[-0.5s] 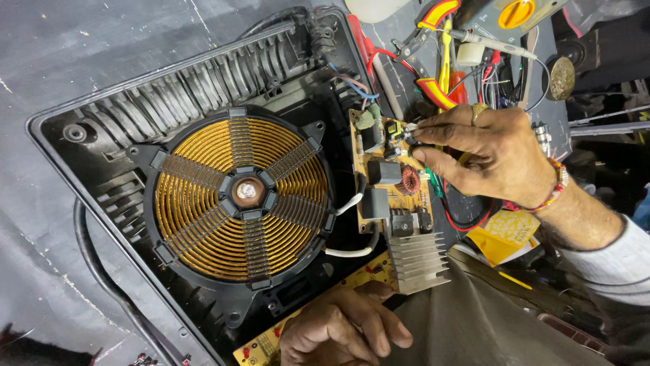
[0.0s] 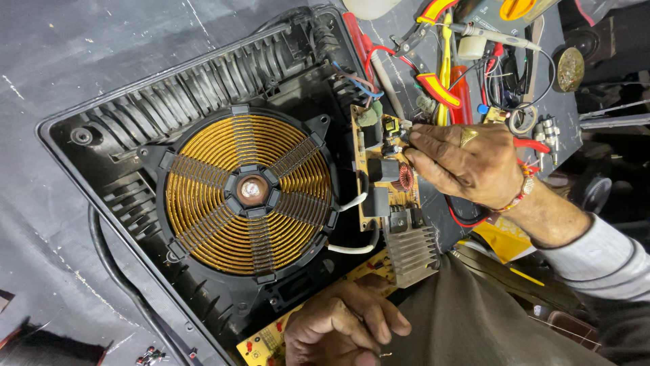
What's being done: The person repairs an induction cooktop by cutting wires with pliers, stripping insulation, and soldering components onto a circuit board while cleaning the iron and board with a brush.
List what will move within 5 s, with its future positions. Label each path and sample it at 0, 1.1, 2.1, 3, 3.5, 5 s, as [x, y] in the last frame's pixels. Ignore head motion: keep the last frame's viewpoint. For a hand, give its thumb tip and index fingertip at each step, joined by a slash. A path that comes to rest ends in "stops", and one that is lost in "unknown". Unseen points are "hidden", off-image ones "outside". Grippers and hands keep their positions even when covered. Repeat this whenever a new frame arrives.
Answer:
circuit board with aluminium heatsink: [394, 191] [405, 188] [403, 185] [436, 194] [445, 208] [423, 224]
yellow toothbrush: [445, 67] [445, 67] [445, 67] [445, 67] [447, 70] [467, 158]
tiny green component with wire leads: [383, 355] [337, 362] [354, 349] [480, 328] [462, 291] [472, 272]
left hand: [379, 358]/[365, 353] [332, 355]/[335, 357] [350, 349]/[348, 342] [480, 331]/[466, 328] [462, 298]/[451, 295] [463, 275]/[447, 268]
right hand: [410, 155]/[415, 137] [425, 146]/[424, 134] [412, 154]/[415, 145] [436, 88]/[453, 64] [436, 74]/[470, 72] [531, 187]/[476, 163]

